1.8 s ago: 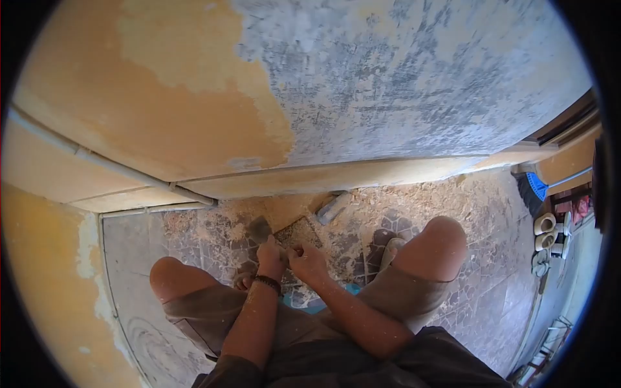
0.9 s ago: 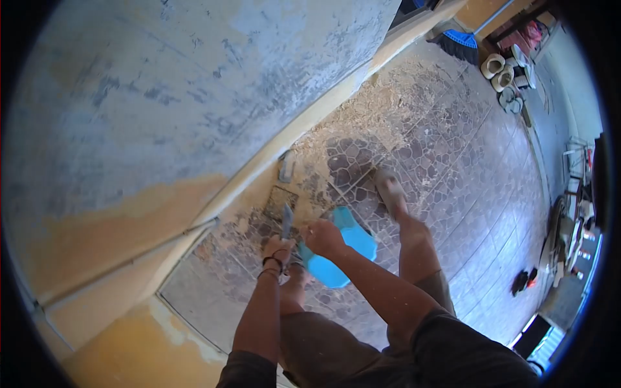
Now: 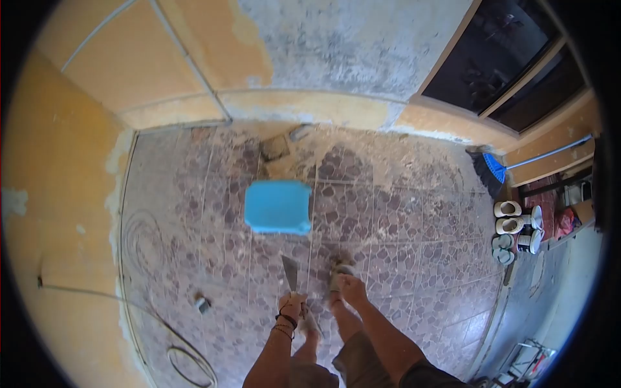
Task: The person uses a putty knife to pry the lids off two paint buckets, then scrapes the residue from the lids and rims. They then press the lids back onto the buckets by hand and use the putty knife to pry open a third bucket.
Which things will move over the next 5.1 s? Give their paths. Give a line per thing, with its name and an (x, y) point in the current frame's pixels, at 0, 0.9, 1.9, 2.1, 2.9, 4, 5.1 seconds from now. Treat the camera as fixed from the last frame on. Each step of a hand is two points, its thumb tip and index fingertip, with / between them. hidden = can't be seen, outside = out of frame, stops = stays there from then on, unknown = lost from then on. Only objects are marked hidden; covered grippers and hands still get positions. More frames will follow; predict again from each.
metal putty knife: (291, 281) (424, 288) (453, 304) (444, 316) (478, 276) (443, 368) (472, 262)
black paint bucket with white lid: (531, 217) (531, 217) (531, 217) (531, 217) (531, 217) (542, 244) (421, 207)
black paint bucket with white lid: (530, 242) (530, 242) (530, 242) (529, 241) (529, 242) (544, 270) (448, 212)
left hand: (307, 294)/(305, 299) (433, 295)/(429, 300) (459, 309)/(458, 312) (449, 319)/(449, 322) (483, 280)/(482, 283) (456, 368)/(450, 376) (486, 267)/(479, 272)
right hand: (339, 278)/(340, 277) (507, 271)/(507, 272) (542, 232)/(541, 234) (544, 229)/(542, 231) (544, 224)/(542, 226) (556, 247)/(557, 249) (483, 216)/(481, 217)

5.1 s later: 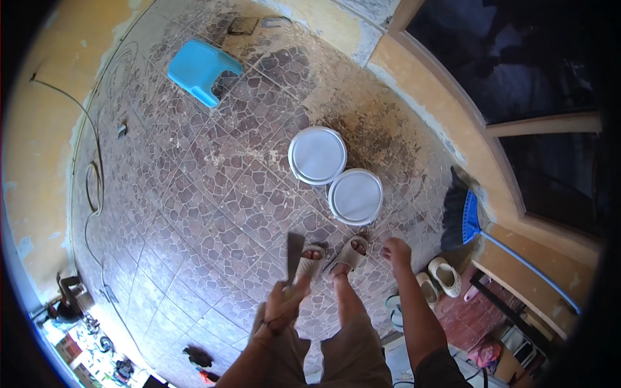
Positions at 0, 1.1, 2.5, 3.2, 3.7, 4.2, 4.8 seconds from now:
metal putty knife: (293, 266) (303, 234) (279, 252) (351, 230) (391, 212) (367, 229) (364, 234)
left hand: (301, 294)/(291, 288) (300, 197)/(309, 185) (293, 185)/(287, 188) (309, 188)/(311, 179) (316, 209)/(319, 200) (336, 232)/(334, 231) (326, 237)/(324, 234)
right hand: (387, 240)/(386, 240) (301, 245)/(295, 249) (280, 258)/(272, 266) (329, 239)/(333, 246) (370, 214)/(373, 224) (343, 228)/(346, 230) (343, 234)/(344, 236)

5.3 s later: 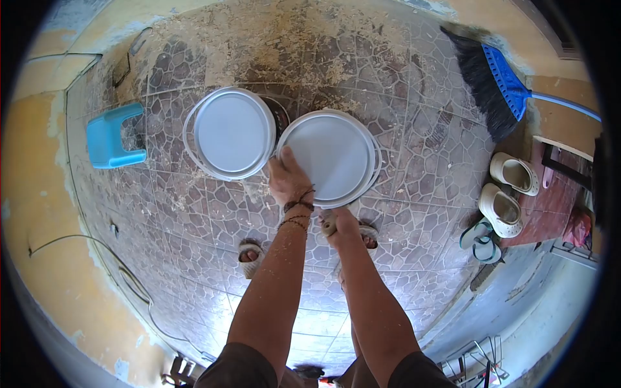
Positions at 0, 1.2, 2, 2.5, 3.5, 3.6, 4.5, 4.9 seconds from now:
metal putty knife: (329, 223) outside (397, 190) (395, 156) (412, 117) (418, 124) (429, 144) (404, 142)
black paint bucket with white lid: (327, 159) (329, 160) (336, 155) (330, 156) (353, 139) (355, 143) (348, 154) (345, 166)
clear plastic wrap strip: hidden (343, 53) (308, 91) (292, 110) (204, 168) stops
left hand: (287, 143)/(284, 162) (287, 148)/(284, 155) (289, 231)/(282, 219) (258, 133)/(253, 133) (302, 172)/(298, 150) (323, 174)/(320, 150) (306, 170)/(307, 164) (273, 162)/(305, 162)
right hand: (333, 198)/(330, 200) outside (357, 195)/(377, 188) (373, 163)/(381, 164) (392, 133)/(402, 129) (395, 143)/(400, 141) (394, 160)/(397, 153) (378, 177)/(387, 163)

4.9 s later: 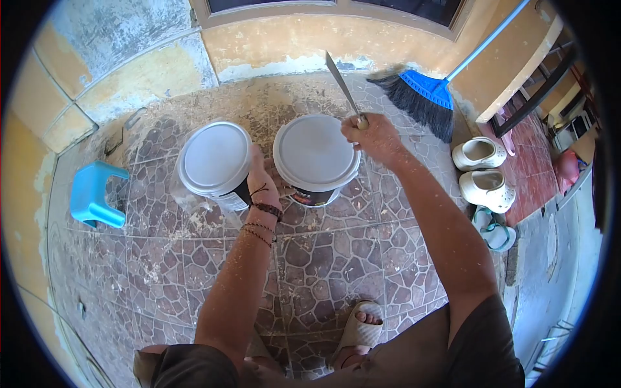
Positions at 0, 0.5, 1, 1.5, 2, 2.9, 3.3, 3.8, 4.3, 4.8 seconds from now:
metal putty knife: (347, 95) (361, 134) (386, 166) (397, 184) (386, 189) (378, 211) (375, 209) (380, 184) (381, 184) (375, 178)
black paint bucket with white lid: (316, 158) (313, 164) (320, 174) (356, 195) (351, 201) (345, 208) (345, 204) (352, 196) stops
left hand: (253, 148)/(280, 159) (277, 173)/(271, 168) (336, 146)/(327, 130) (363, 191)/(366, 170) (346, 178)/(333, 162) (333, 173)/(315, 166) stops
right hand: (342, 132)/(347, 130) (350, 167)/(358, 161) (389, 174)/(378, 182) (396, 189)/(390, 195) (386, 193)/(381, 199) (373, 213)/(364, 211) (370, 213)/(362, 208) (375, 190)/(366, 194) (377, 192)/(368, 197) (373, 190)/(372, 199)

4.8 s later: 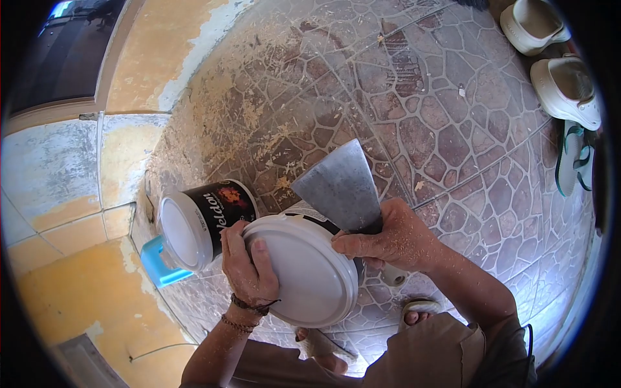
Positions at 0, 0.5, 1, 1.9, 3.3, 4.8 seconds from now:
metal putty knife: (349, 200) (381, 243) (386, 262) (385, 265) (318, 273) (318, 284)
black paint bucket with white lid: (302, 265) (299, 265) (299, 268) (299, 269) (290, 280) (289, 270)
left hand: (258, 241)/(247, 224) (257, 242)/(244, 224) (259, 242)/(243, 225) (257, 243)/(244, 226) (259, 245)/(242, 224) (278, 244)/(253, 214)
right hand: (337, 246)/(348, 249) (383, 262)/(385, 260) (391, 284)/(401, 284) (382, 294)/(401, 283) (318, 318)/(330, 302) (339, 324)/(345, 291)

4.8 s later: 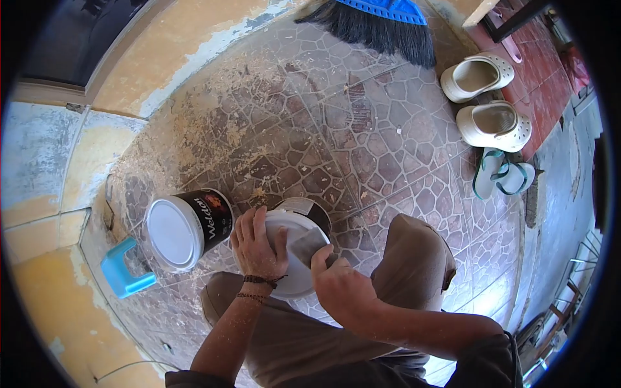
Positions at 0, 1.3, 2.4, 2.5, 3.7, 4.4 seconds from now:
metal putty knife: (314, 250) (324, 236) (349, 234) (348, 236) (340, 242) (348, 231)
black paint bucket with white lid: (289, 246) (283, 259) (282, 255) (283, 255) (288, 255) (288, 257)
right hand: (331, 276)/(332, 252) (328, 251)/(342, 248) (348, 246)/(361, 249) (351, 247)/(362, 251) (339, 266)/(343, 253) (348, 243)/(360, 241)

